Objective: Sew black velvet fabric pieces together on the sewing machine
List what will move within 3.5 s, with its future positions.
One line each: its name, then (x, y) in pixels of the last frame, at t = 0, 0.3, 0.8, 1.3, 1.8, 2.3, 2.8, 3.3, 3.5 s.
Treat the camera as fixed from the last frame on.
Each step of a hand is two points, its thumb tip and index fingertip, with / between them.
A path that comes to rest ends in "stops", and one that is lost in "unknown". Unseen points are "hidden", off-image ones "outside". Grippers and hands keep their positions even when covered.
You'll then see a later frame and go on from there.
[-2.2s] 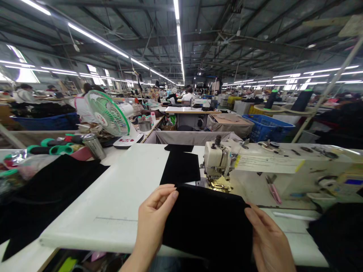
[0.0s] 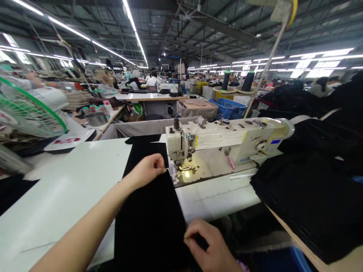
black velvet fabric piece: (150, 219) (156, 220) (157, 207) (155, 193) (155, 170) (153, 155) (151, 159) (142, 163) (142, 163)
left hand: (165, 171)/(159, 170) (175, 175)/(172, 175) (175, 166)/(171, 166) (174, 220)/(187, 216) (172, 190)/(181, 187) (172, 172)/(179, 171) (161, 174)/(160, 163) (168, 194)/(173, 189) (185, 215)/(195, 205)
right hand: (192, 237)/(189, 240) (198, 233)/(187, 233) (192, 221)/(184, 224) (190, 218)/(180, 215) (183, 188)/(179, 187) (184, 180)/(182, 172) (277, 189)/(279, 190) unknown

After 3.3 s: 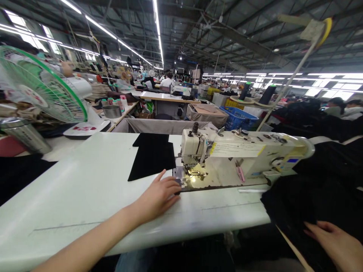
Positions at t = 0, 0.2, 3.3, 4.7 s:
black velvet fabric piece: (311, 214) (311, 216) (190, 234) (184, 221)
left hand: (178, 196)/(183, 192) (196, 221)/(207, 212) unknown

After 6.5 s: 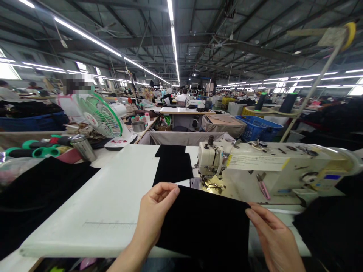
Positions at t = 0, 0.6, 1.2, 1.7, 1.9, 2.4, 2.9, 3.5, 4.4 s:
black velvet fabric piece: (204, 225) (210, 227) (196, 219) (185, 227) (185, 225) (188, 216) (189, 195) (186, 172) (172, 167)
left hand: (180, 189)/(177, 190) (173, 192)/(162, 189) (173, 177)/(163, 181) (201, 186)/(200, 187) (199, 184)/(200, 184) (202, 179)/(201, 175) (202, 230)/(213, 228) (203, 193)/(207, 193) (188, 180)/(187, 171)
right hand: (248, 210)/(249, 206) (245, 205)/(244, 206) (234, 217)/(237, 215) (222, 257)/(210, 251) (221, 252)/(213, 252) (222, 247)/(211, 244) (216, 231)/(208, 228) (208, 193)/(206, 195) (328, 238)/(332, 246)

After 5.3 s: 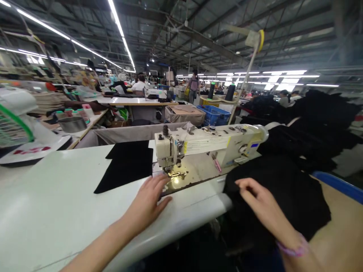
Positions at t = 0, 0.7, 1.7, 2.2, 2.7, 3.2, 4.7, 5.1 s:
black velvet fabric piece: (269, 198) (239, 205) outside (138, 253) (138, 235) (143, 227) (147, 227) (146, 229)
left hand: (167, 196)/(170, 180) (192, 189)/(185, 195) unknown
right hand: (242, 190)/(244, 193) (205, 223)/(207, 198) (265, 249)/(258, 263) (171, 210)/(171, 221) (187, 212)/(179, 205) (165, 194)/(165, 195) (186, 192)/(189, 188) (186, 192)/(190, 188)

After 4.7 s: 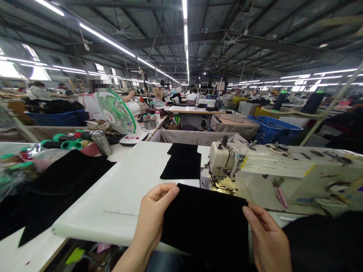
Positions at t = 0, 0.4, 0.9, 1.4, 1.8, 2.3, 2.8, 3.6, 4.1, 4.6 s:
black velvet fabric piece: (205, 223) (205, 224) (199, 219) (188, 215) (187, 222) (191, 213) (192, 209) (192, 173) (191, 166) (186, 165)
black velvet fabric piece: (323, 242) (323, 242) (323, 242) (323, 242) (323, 242) (323, 242) (323, 242) (323, 242) (323, 242) (362, 271)
left hand: (178, 189)/(177, 189) (180, 188)/(175, 190) (169, 184)/(164, 186) (170, 175)/(163, 175) (214, 185)/(213, 185) (211, 180)/(211, 177) (216, 195)/(216, 193) (215, 198)/(218, 200) (212, 185)/(215, 182) (201, 182)/(201, 173)
right hand: (245, 209)/(245, 206) (245, 209)/(246, 206) (247, 201)/(246, 202) (241, 215)/(247, 212) (227, 264)/(217, 261) (231, 243)/(223, 244) (231, 248)/(222, 245) (221, 199)/(217, 198) (241, 211)/(238, 197) (289, 254)/(286, 256)

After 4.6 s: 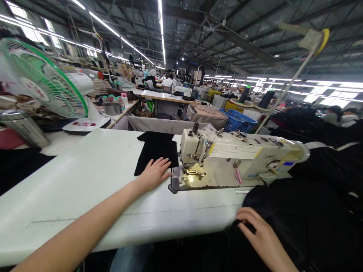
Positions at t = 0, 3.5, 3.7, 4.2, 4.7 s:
black velvet fabric piece: (157, 156) (150, 151) stops
black velvet fabric piece: (281, 223) (189, 211) (184, 208) (190, 214) (186, 211)
right hand: (239, 222)/(237, 224) (219, 211)/(220, 226) (207, 195)/(212, 204) (206, 192)/(206, 193) (223, 194)/(221, 191)

